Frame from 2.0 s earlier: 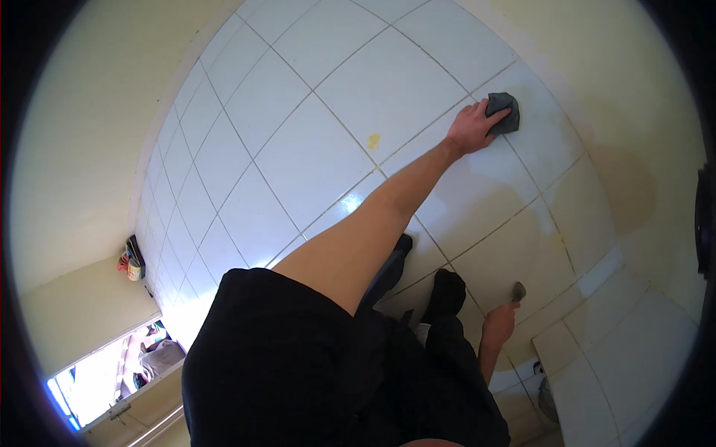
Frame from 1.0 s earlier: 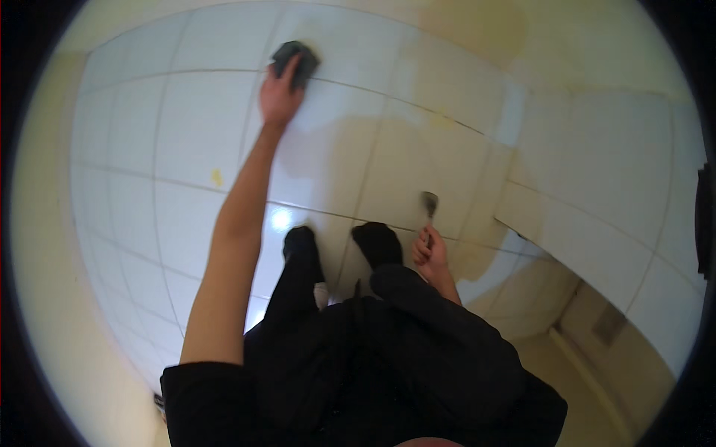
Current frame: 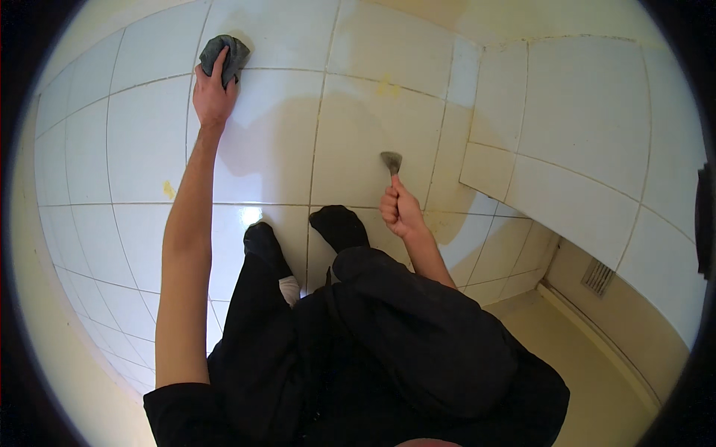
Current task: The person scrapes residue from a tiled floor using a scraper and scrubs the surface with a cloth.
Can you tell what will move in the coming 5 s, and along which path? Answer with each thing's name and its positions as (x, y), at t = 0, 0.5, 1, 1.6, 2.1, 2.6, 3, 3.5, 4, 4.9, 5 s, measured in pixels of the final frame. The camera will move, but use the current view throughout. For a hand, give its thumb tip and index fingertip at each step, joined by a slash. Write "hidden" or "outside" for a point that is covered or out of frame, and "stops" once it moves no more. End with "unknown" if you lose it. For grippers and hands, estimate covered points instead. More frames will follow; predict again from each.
dark gray cloth: (225, 57) (225, 60) (372, 192) (354, 131) (409, 151) (377, 114) (377, 112) (378, 113) (377, 127) stops
metal scraper: (393, 167) (392, 178) (420, 173) (430, 175) (438, 179) (397, 201) (401, 193) (397, 196) (387, 205) (382, 193) (380, 203)
left hand: (229, 77)/(228, 48) (230, 78)/(228, 50) (352, 204)/(379, 198) (336, 145)/(360, 128) (392, 157)/(412, 153) (357, 119)/(384, 110) (357, 120)/(384, 111) (356, 123)/(386, 112) (359, 135)/(384, 125) stops
right hand: (397, 177)/(398, 199) (396, 183)/(396, 204) (423, 183)/(417, 202) (432, 186)/(422, 202) (438, 193)/(427, 210) (402, 209)/(398, 229) (404, 203)/(399, 223) (400, 204)/(397, 224) (390, 212)/(390, 232) (388, 203)/(387, 225) (387, 211)/(388, 232)

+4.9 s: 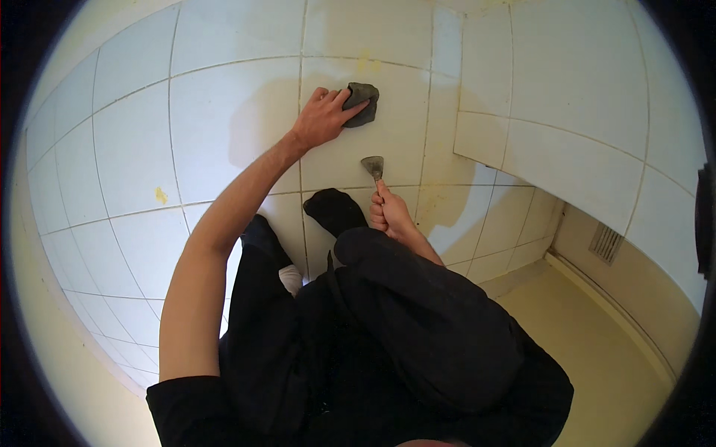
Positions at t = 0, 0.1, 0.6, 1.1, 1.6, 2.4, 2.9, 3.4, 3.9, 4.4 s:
metal scraper: (375, 171) (374, 182) (372, 181) (363, 171) (383, 169) (396, 156) (398, 140) (395, 144) (408, 124) (401, 139)
right hand: (382, 181)/(383, 204) (382, 189)/(385, 211) (380, 194)/(385, 215) (369, 180)/(373, 200) (392, 175)/(393, 195) (402, 167)/(397, 188) (405, 148)/(399, 168) (402, 150)/(396, 170) (414, 133)/(408, 152) (409, 143)/(402, 161)

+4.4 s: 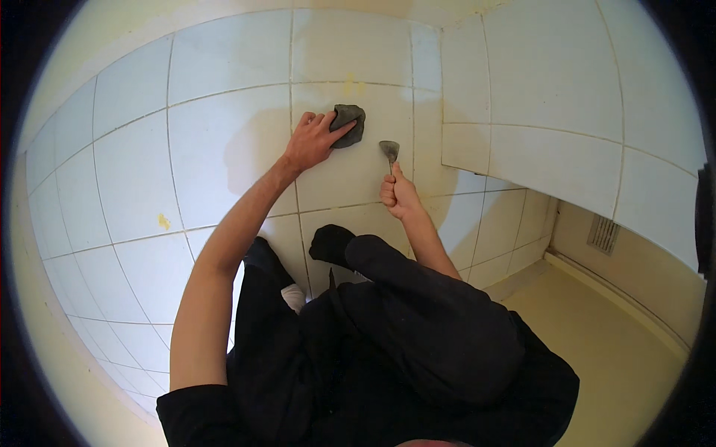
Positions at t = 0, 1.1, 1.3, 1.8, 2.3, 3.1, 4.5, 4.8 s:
dark gray cloth: (347, 125) (346, 125) (345, 125) (334, 111) (293, 99) stops
metal scraper: (390, 154) (383, 158) (373, 163) (376, 145) (366, 151) (365, 141) (338, 142) (335, 138)
left hand: (329, 137)/(354, 121) (328, 141)/(354, 121) (328, 141)/(354, 121) (320, 132)/(342, 106) (282, 123)/(299, 92) (299, 121)/(296, 91) (292, 124)/(298, 91) (289, 125)/(297, 90)
right hand: (398, 157)/(393, 176) (391, 164)/(388, 183) (381, 167)/(378, 187) (382, 154)/(378, 174) (375, 158)/(374, 178) (374, 150)/(376, 173) (344, 155)/(352, 159) (338, 150)/(350, 156)

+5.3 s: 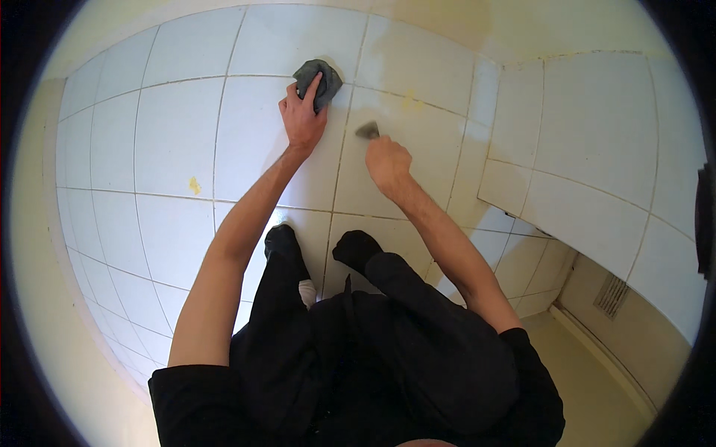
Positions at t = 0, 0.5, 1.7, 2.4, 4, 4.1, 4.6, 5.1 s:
metal scraper: (370, 133) (360, 142) (373, 169) (367, 175) (366, 156) (380, 163) (372, 175) (380, 174)
right hand: (374, 149)/(377, 153) (374, 166)/(378, 166) (384, 188)/(391, 191) (375, 190)/(386, 199) (382, 176)/(386, 183) (388, 171)/(395, 178) (377, 183)/(387, 194) (382, 183)/(390, 197)

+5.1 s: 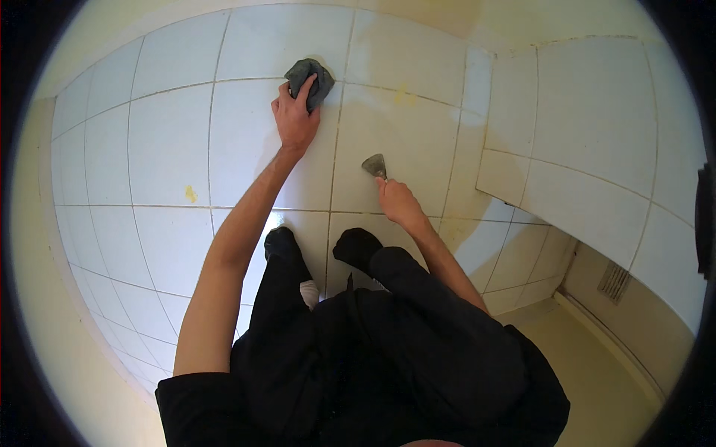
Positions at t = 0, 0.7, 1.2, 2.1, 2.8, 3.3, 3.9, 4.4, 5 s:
dark gray cloth: (310, 83) (386, 196) (387, 125) (381, 139) (344, 126) stops
metal scraper: (377, 169) (465, 204) (460, 195) (448, 191) (423, 138) (417, 132) (417, 132) (418, 113) (421, 113)
left hand: (314, 103)/(315, 75) (370, 204)/(392, 201) (372, 137)/(392, 126) (366, 151)/(383, 135) (332, 144)/(352, 119) stops
right hand: (379, 179)/(388, 192) (459, 206)/(448, 218) (455, 203)/(443, 214) (444, 202)/(438, 211) (425, 160)/(437, 146) (418, 157)/(432, 142) (415, 155)/(429, 142) (415, 139)/(429, 126) (417, 136)/(427, 130)

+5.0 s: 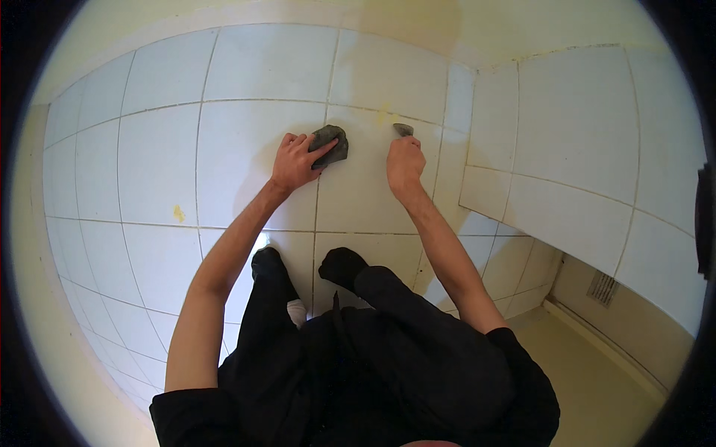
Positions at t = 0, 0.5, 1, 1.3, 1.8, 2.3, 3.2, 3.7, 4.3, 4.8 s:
metal scraper: (404, 132) (400, 131) (417, 134) (421, 133) (429, 133) (399, 142) (392, 132) stops
right hand: (400, 155)/(411, 149) (400, 159)/(405, 150) (413, 170)/(419, 156) (415, 167)/(421, 155) (414, 162)/(420, 154) (400, 169)/(404, 158) (393, 165)/(397, 154) stops

